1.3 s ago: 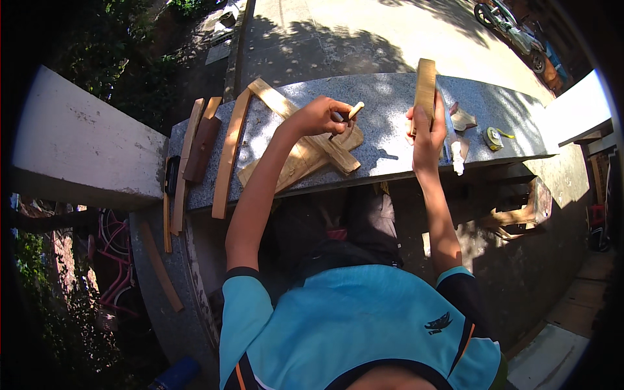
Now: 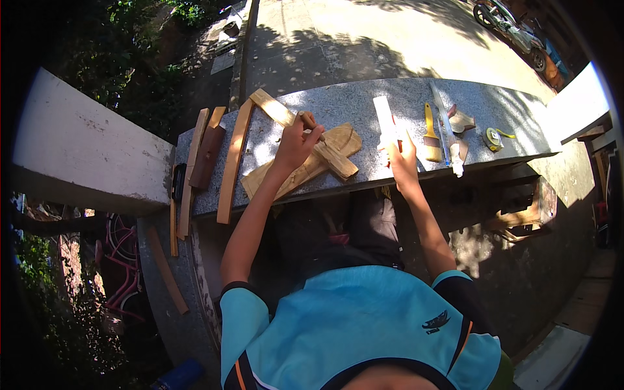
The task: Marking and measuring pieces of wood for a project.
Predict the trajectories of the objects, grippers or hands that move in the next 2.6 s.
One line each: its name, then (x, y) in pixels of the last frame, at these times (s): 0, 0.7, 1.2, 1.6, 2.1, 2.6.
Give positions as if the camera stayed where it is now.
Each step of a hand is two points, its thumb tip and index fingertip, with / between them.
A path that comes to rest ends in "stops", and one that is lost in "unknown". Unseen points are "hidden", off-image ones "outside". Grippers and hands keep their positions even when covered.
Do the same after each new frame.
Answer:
short light wooden plank: (387, 126) (385, 64) (345, 118) (370, 130) (375, 135) (386, 136)
tan marking pen: (310, 124) (329, 127) (316, 132) (293, 143) (324, 127) (343, 118)
left hand: (320, 129)/(316, 125) (335, 136)/(331, 133) (327, 142)/(325, 140) (293, 138)/(291, 134) (329, 127)/(332, 125) (346, 124)/(353, 127)
right hand: (385, 138)/(391, 121) (360, 105)/(377, 60) (355, 137)/(353, 110) (376, 147)/(377, 126) (380, 154)/(382, 134) (390, 152)/(391, 135)

